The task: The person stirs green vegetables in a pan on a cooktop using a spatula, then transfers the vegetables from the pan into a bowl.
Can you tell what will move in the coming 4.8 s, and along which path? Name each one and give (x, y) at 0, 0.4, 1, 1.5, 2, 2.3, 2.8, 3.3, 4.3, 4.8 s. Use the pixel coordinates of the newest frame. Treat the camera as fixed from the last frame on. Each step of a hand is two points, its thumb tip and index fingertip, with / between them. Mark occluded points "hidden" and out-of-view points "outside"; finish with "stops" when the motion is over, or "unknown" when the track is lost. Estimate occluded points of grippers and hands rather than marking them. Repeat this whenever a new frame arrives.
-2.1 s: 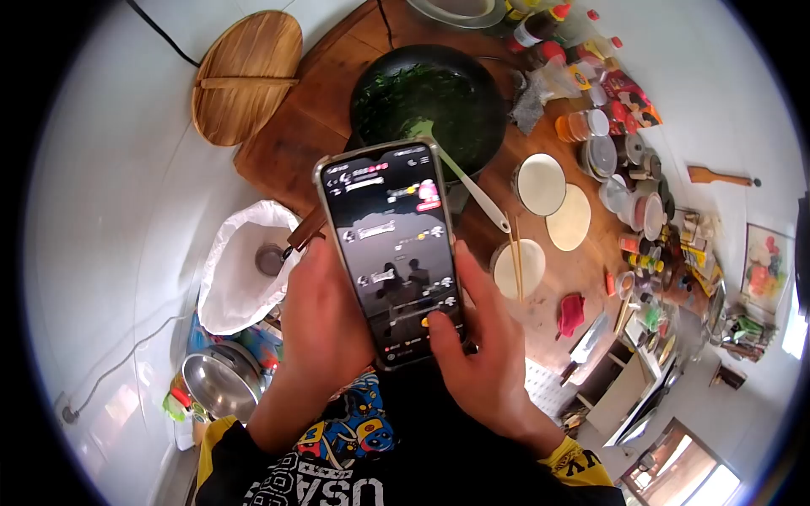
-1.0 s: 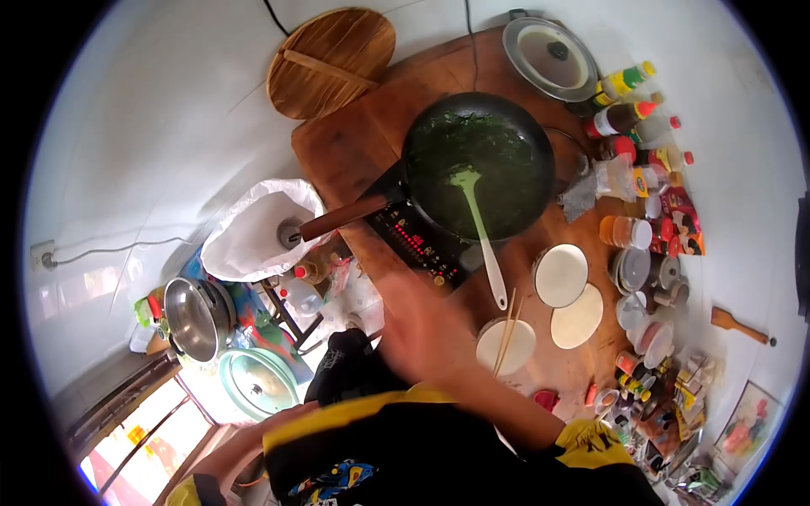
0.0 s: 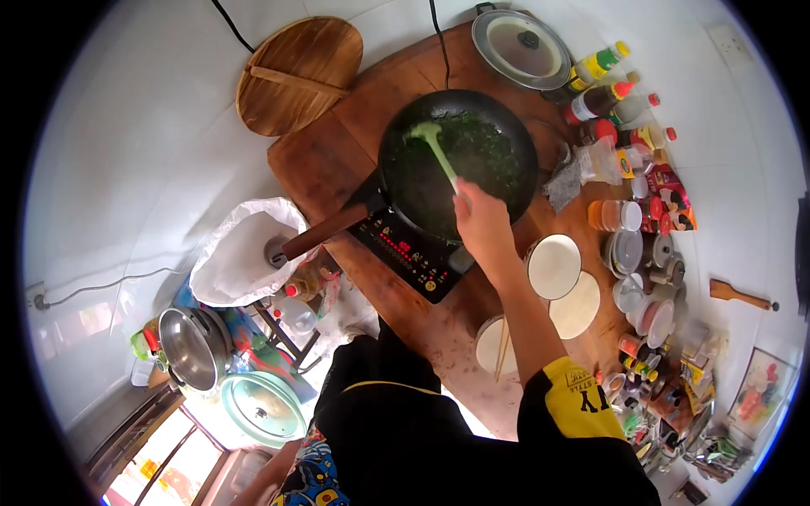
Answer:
green spatula with white handle: (449, 172) (470, 168) (455, 183) (478, 203) (480, 201) (480, 201) (480, 201) (480, 200) (487, 196) (505, 215)
left hand: (314, 453)/(310, 433) (310, 443)/(305, 426) (291, 439)/(286, 424) (291, 453)/(286, 439) (295, 454)/(290, 442) (294, 455)/(289, 443) (305, 451)/(301, 441) (312, 445)/(309, 436) (351, 241)/(355, 204) (347, 241)/(352, 205)
right hand: (461, 195)/(463, 180) (474, 184)/(477, 177) (467, 198)/(466, 194) (492, 237)/(498, 225) (470, 249)/(461, 244) (485, 248)/(472, 241) (497, 234)/(485, 226) (461, 248)/(464, 238) (504, 235)/(503, 205) (529, 252)/(527, 234)

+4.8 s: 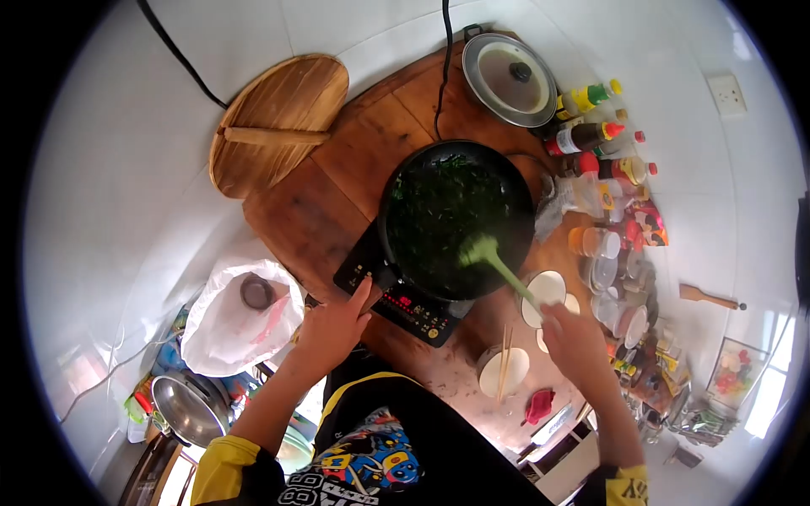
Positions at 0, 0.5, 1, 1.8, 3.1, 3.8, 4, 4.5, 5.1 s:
green spatula with white handle: (519, 287) (458, 279) (522, 280) (446, 251) (467, 301) (511, 321) (505, 233) (483, 220) (495, 231)
black wok with wooden handle: (457, 220) (457, 222) (454, 216) (475, 229) stops
left hand: (365, 321)/(363, 282) (367, 320)/(366, 279) (371, 319)/(368, 280) (407, 337)/(401, 300) stops
right hand: (546, 326)/(543, 309) (506, 304)/(488, 288) (535, 317)/(535, 301) (452, 287)/(457, 271) (485, 354)/(489, 319) (520, 354)/(526, 331) (514, 266)/(517, 249) (491, 252)/(483, 240) (502, 266)/(501, 258)

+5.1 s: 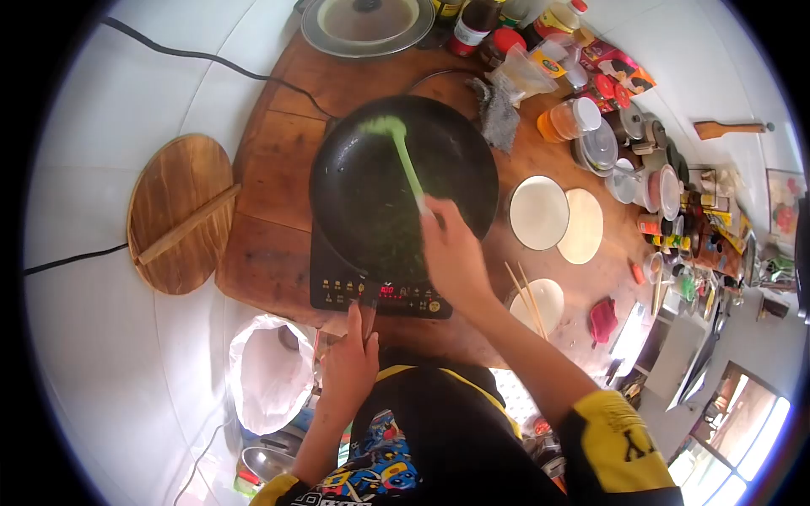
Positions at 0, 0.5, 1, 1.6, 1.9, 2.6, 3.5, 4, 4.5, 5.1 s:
green spatula with white handle: (413, 178) (429, 234) (430, 223) (408, 189) (448, 244) (520, 209) (452, 226) (441, 165) (421, 163) (460, 235)
black wok with wooden handle: (404, 190) (401, 192) (388, 186) (387, 184) (382, 182) (384, 188) (407, 175) (412, 173) (410, 188) (392, 191)
right hand: (425, 219)/(426, 208) (456, 271)/(454, 253) (458, 261)/(456, 242) (444, 229)/(439, 214) (482, 284)/(474, 267) (557, 218)/(550, 210) (515, 246)/(495, 231) (490, 202)/(466, 182) (466, 191)/(454, 180) (496, 255)/(497, 249)

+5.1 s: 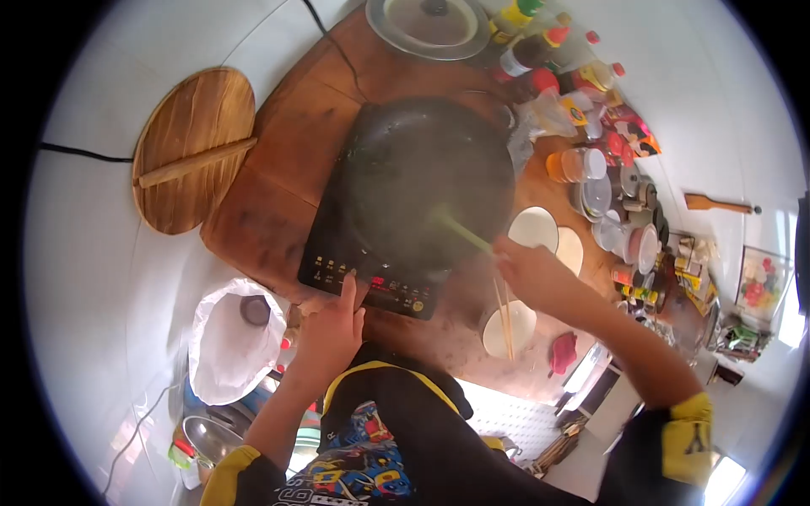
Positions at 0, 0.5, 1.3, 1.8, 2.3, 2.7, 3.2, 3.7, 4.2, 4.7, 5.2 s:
green spatula with white handle: (476, 240) (431, 231) (480, 270) (461, 216) (459, 214) (396, 174) (444, 210) (460, 240) (413, 221) (416, 236) (387, 194)
black wok with wooden handle: (428, 185) (426, 174) (428, 194) (434, 205) (429, 185) (423, 179) (427, 185) (423, 186) (413, 186) (421, 189) (432, 188)
left hand: (360, 313)/(346, 276) (361, 314)/(345, 276) (359, 314)/(340, 278) (424, 300)/(412, 296) (334, 325)/(319, 276) (333, 325)/(325, 287) (347, 331)/(337, 305) (353, 330)/(342, 297) (335, 328)/(324, 294) (343, 335)/(330, 302) (356, 342)/(351, 306)
right hand: (505, 265)/(505, 261) (484, 270)/(473, 250) (500, 297)/(498, 286) (482, 240)/(485, 235) (479, 246)/(476, 240) (399, 212)/(399, 212) (460, 252)/(462, 244) (494, 267)/(491, 259) (450, 253)/(449, 243) (441, 271)/(438, 267) (377, 232)/(374, 234)

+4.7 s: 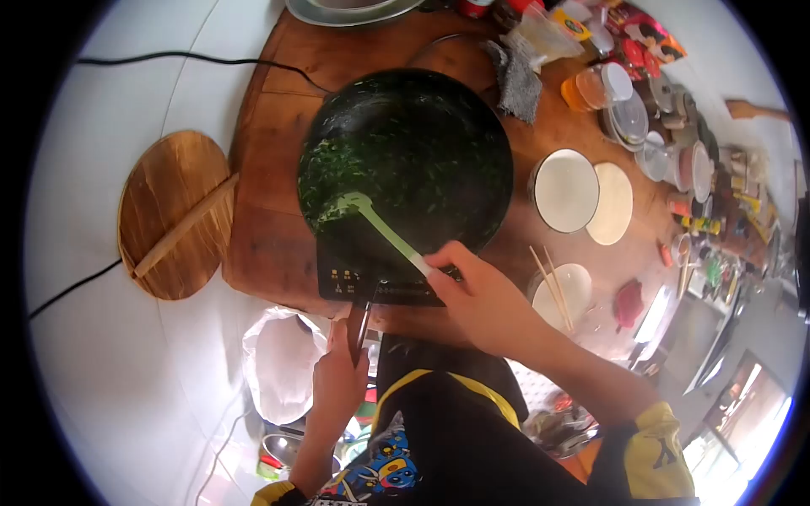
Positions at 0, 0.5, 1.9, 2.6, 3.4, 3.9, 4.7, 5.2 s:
green spatula with white handle: (399, 243) (354, 201) (499, 189) (479, 131) (455, 286) (476, 228) (460, 191) (513, 192)
black wok with wooden handle: (405, 175) (417, 169) (402, 167) (392, 168) (394, 166) (386, 172) (397, 164) (406, 163)
left hand: (365, 353)/(345, 323) (380, 358)/(365, 323) (382, 349)/(357, 320) (385, 350)/(362, 328) (393, 345)/(364, 317) (362, 347)/(340, 314) (334, 332)/(314, 304) (336, 321)/(314, 302)
right hand: (437, 279)/(438, 270) (353, 252)/(355, 252) (529, 259)/(523, 227) (554, 190)/(522, 156) (490, 345)/(496, 319) (523, 235)/(524, 221) (498, 159)/(500, 162) (558, 154)/(552, 165)

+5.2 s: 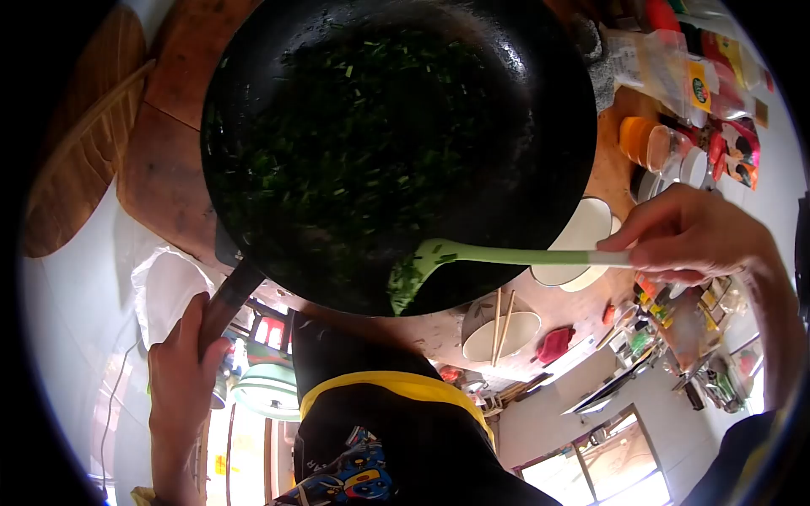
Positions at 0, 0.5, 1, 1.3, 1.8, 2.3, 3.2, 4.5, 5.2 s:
green spatula with white handle: (538, 257) (532, 275) (520, 264) (612, 227) (488, 335) (414, 291) (373, 343) (391, 327) (424, 169)
black wok with wooden handle: (399, 133) (400, 132) (401, 131) (400, 132) (400, 148) (407, 143) (407, 140) (428, 154) (426, 138)
left hand: (226, 335)/(201, 294) (227, 341)/(203, 294) (227, 340)/(206, 296) (224, 343)/(203, 293) (234, 354)/(216, 310) (249, 356)/(228, 313) (264, 359)/(242, 323) (291, 371)/(262, 341) (300, 367)/(270, 337)
right hand: (631, 260)/(609, 256) (625, 299)/(603, 284) (632, 282)/(612, 267) (669, 225)/(648, 220) (561, 365)/(540, 348) (484, 362)/(463, 344) (417, 434)/(392, 404) (401, 394)/(406, 373) (405, 266)/(422, 237)

